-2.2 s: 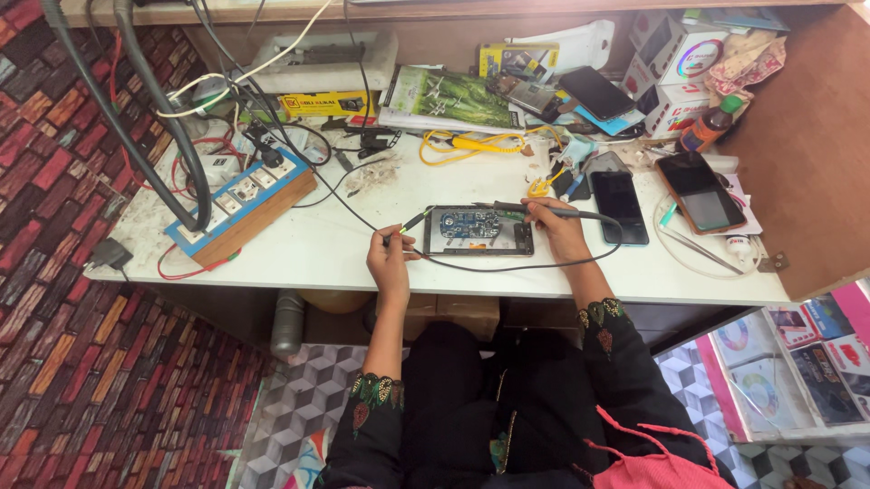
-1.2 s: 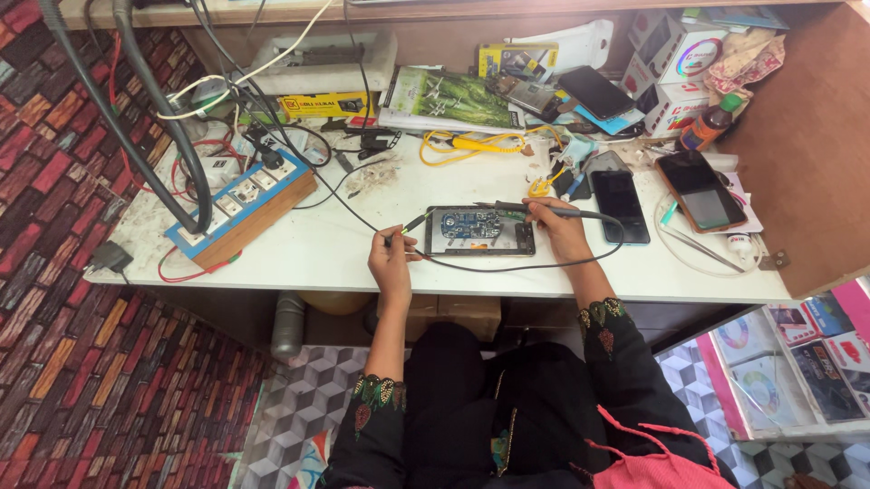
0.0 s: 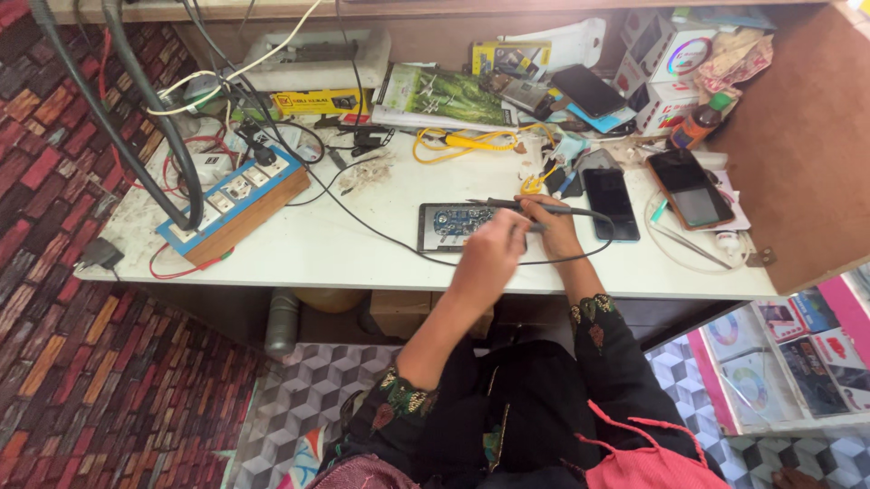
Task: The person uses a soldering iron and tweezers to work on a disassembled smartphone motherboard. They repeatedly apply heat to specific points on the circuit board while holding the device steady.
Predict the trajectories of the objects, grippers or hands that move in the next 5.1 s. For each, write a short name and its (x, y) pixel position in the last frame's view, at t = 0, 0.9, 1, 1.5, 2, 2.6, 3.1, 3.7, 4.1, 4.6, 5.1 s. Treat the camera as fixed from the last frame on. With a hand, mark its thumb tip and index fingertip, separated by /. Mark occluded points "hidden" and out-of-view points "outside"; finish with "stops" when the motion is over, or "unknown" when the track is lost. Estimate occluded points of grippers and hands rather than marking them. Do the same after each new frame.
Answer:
black tweezers with metal tips: (523, 225) (408, 214) (409, 214) (409, 212) (420, 222) stops
left hand: (526, 224)/(523, 221) (395, 216)/(402, 217) (397, 216)/(405, 216) (393, 213)/(402, 214) (407, 221)/(413, 223) stops

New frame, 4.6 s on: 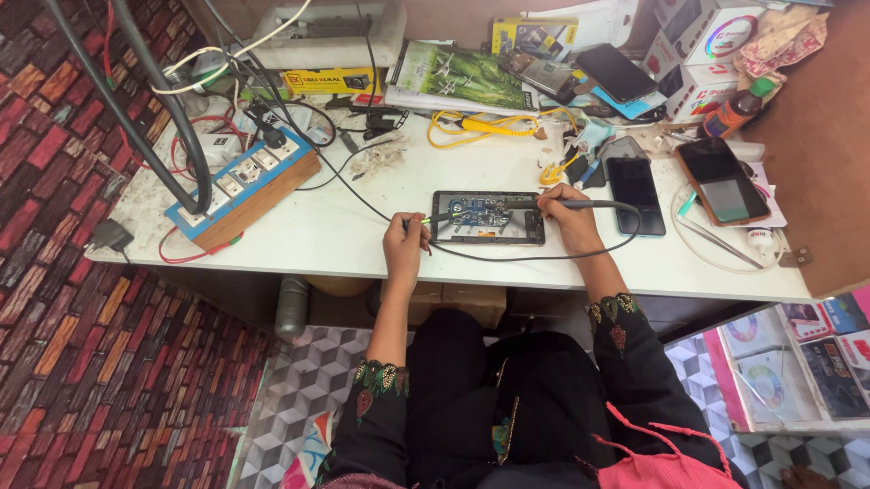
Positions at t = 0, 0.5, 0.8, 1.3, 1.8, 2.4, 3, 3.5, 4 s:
grey soldering iron: (546, 204) (546, 203) (546, 204) (545, 204) (545, 205) (545, 206) (547, 202) (574, 189) (569, 207)
black tweezers with metal tips: (432, 219) (433, 221) (431, 220) (432, 218) (431, 219) (432, 219) (431, 218) (418, 215) (409, 205)
left hand: (419, 217)/(424, 220) (419, 217)/(424, 220) (418, 216)/(423, 221) (418, 216)/(423, 222) (417, 216)/(423, 221) (417, 216)/(422, 221) (416, 216)/(422, 221) (405, 217)/(411, 220) (401, 218)/(399, 216)
right hand: (542, 202)/(544, 201) (542, 202)/(545, 201) (542, 204)/(544, 204) (541, 204)/(543, 203) (539, 204)/(540, 204) (540, 205)/(543, 205) (543, 200)/(547, 201) (583, 182)/(577, 183) (580, 206)/(572, 200)

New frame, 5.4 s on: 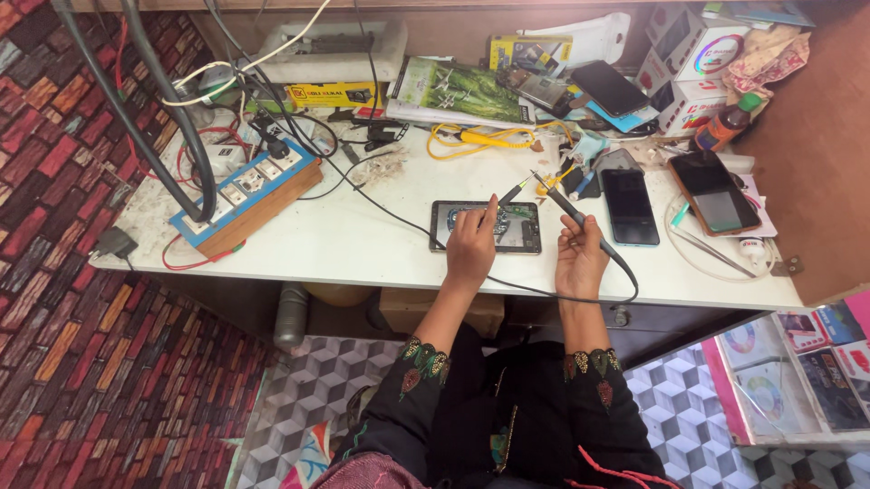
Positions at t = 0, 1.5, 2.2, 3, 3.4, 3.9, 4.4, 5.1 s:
grey soldering iron: (574, 213) (553, 219) (553, 218) (549, 217) (550, 220) (549, 220) (549, 221) (550, 209)
black tweezers with metal tips: (504, 200) (482, 196) (472, 194) (445, 210) (445, 213) stops
left hand: (487, 222)/(496, 197) (465, 224)/(472, 196) (461, 221)/(462, 196) (436, 227)/(437, 212) (440, 228)/(440, 217) (437, 227)/(437, 216) (431, 227)/(432, 214) (435, 228)/(437, 223)
right hand: (593, 217)/(580, 219) (548, 230)/(549, 214) (552, 228)/(552, 213) (554, 219)/(552, 210) (552, 220)/(551, 213) (551, 219)/(550, 214) (553, 220)/(550, 216) (552, 206)/(552, 204)

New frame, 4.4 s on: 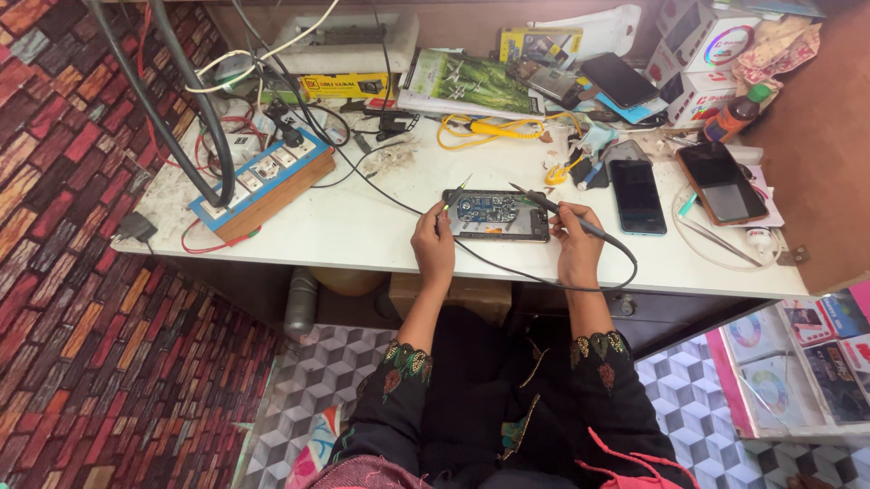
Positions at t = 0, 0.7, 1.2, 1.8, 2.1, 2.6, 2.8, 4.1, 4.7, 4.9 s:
black tweezers with metal tips: (450, 201) (453, 207) (453, 210) (459, 215) stops
right hand: (563, 209)/(560, 206) (563, 196)/(563, 194) (549, 202)/(547, 197) (542, 206)/(537, 198) (543, 206)/(537, 198) (544, 204)/(539, 196) (546, 203)/(541, 197) (555, 206)/(551, 204) stops

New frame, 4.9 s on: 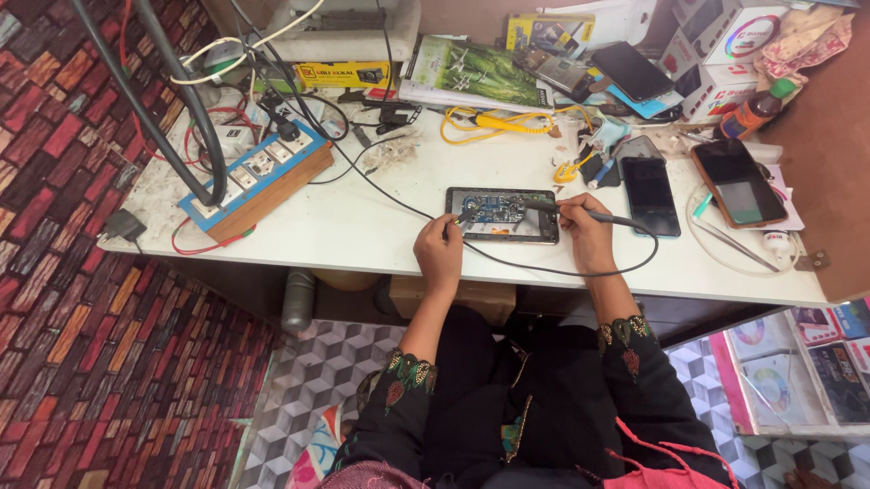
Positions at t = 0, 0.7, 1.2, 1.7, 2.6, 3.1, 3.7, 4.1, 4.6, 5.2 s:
black tweezers with metal tips: (461, 219) (458, 215) (453, 210) (439, 194) (451, 202) stops
left hand: (452, 222)/(452, 217) (448, 219)/(450, 213) (441, 217)/(440, 205) (433, 215)/(433, 200) (438, 218)/(440, 204) stops

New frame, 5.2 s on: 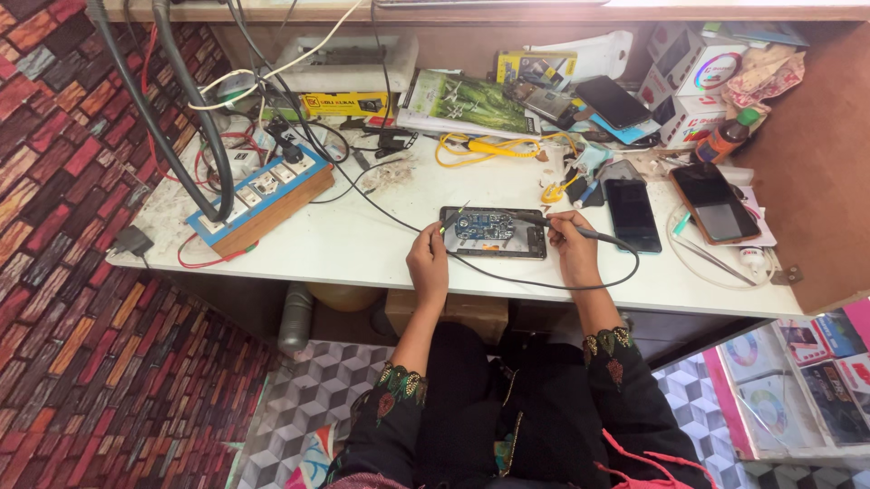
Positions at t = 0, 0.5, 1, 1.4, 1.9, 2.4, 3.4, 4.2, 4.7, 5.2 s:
black tweezers with metal tips: (449, 221) (433, 233) (436, 232) stops
right hand: (555, 221)/(551, 219) (554, 219)/(551, 220) (540, 210)/(534, 206) (535, 216)/(529, 215) stops

